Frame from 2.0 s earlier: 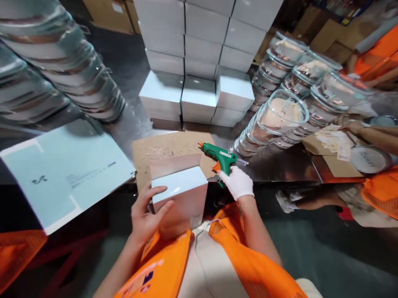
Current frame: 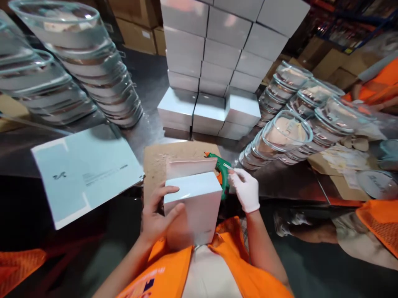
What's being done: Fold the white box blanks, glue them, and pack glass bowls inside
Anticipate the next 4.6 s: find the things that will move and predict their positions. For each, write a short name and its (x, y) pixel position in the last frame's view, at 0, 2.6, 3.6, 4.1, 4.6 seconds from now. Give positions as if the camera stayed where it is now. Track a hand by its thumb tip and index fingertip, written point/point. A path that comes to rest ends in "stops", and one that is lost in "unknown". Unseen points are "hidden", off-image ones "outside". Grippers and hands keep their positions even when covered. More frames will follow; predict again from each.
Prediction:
white cardboard box: (193, 205) (219, 170) (203, 178) (193, 183) (191, 184)
lidded glass bowl: (287, 132) hidden hidden (195, 183) hidden
left hand: (180, 201)/(175, 192) (215, 197)/(208, 154) unknown

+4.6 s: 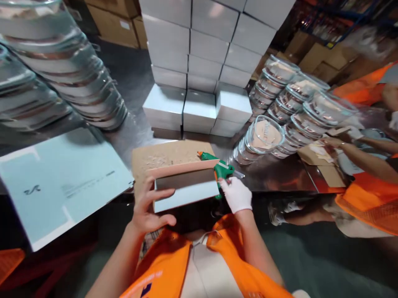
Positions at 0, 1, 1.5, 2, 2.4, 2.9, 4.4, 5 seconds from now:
green hot glue gun: (221, 168) (218, 204) (220, 187) (220, 178) (221, 168) stops
white cardboard box: (186, 186) (190, 200) (183, 200) (183, 207) (197, 214) (187, 215) (201, 96) (201, 96)
white cardboard box: (65, 182) (65, 182) (65, 182) (65, 182) (65, 182) (65, 182) (166, 198) (172, 237)
left hand: (172, 216)/(168, 193) (189, 194)/(185, 187) (184, 197)/(179, 189) (173, 195)/(168, 187) (181, 195)/(174, 184) (181, 193)/(181, 192) (139, 204)/(139, 202) (166, 235)/(172, 212)
right hand: (221, 179)/(227, 184) (209, 212)/(213, 207) (214, 200)/(220, 200) unknown

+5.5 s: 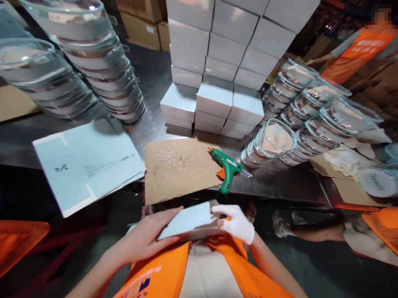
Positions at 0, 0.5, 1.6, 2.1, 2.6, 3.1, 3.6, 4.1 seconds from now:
green hot glue gun: (226, 166) (226, 166) (253, 158) (225, 202) (224, 181) (224, 162) stops
white cardboard box: (187, 223) (208, 193) (191, 200) (206, 200) (190, 197) (196, 199) (196, 209) (177, 199)
right hand: (222, 223)/(213, 210) (225, 204)/(218, 181) (238, 183)/(242, 180) (211, 212)/(217, 211) unknown

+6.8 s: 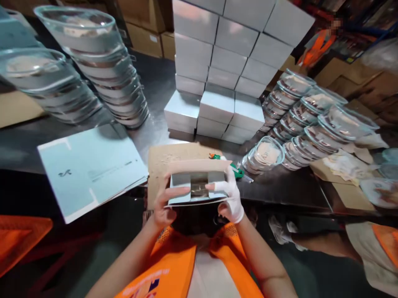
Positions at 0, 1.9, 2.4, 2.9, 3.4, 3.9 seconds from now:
green hot glue gun: (231, 166) hidden (233, 175) (226, 170) stops
white cardboard box: (198, 185) (203, 198) (197, 202) (204, 209) (199, 213) (176, 180)

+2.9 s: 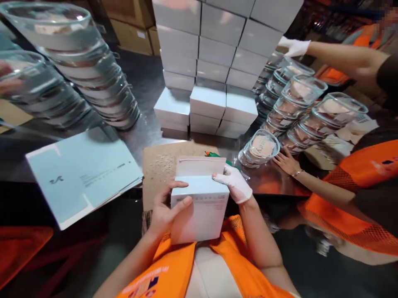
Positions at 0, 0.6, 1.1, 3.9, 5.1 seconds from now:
green hot glue gun: (215, 156) (215, 156) (215, 156) (215, 156) (216, 198)
white cardboard box: (199, 205) (194, 209) (171, 178) (172, 93) (172, 93)
white cardboard box: (84, 174) (84, 174) (84, 174) (203, 201) (200, 196)
left hand: (189, 195)/(184, 189) (189, 194)/(184, 194) (113, 161)/(123, 152) (192, 220)/(182, 206) (195, 192)/(191, 183)
right hand: (210, 176)/(208, 168) (207, 195)/(200, 189) (192, 197)/(188, 193) (224, 190)/(231, 179) (208, 207)/(211, 201)

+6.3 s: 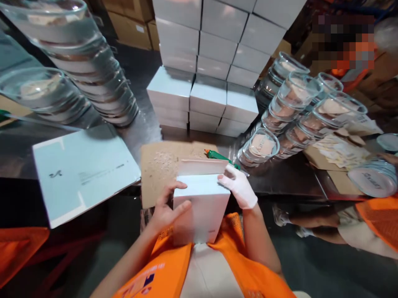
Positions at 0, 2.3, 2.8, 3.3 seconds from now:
white cardboard box: (200, 204) (236, 143) (195, 190) hidden
lidded glass bowl: (261, 146) (307, 147) hidden hidden
left hand: (186, 199)/(181, 191) (234, 160)/(230, 155) (177, 211)/(183, 166) unknown
right hand: (218, 176)/(216, 170) (325, 156)/(318, 148) unknown

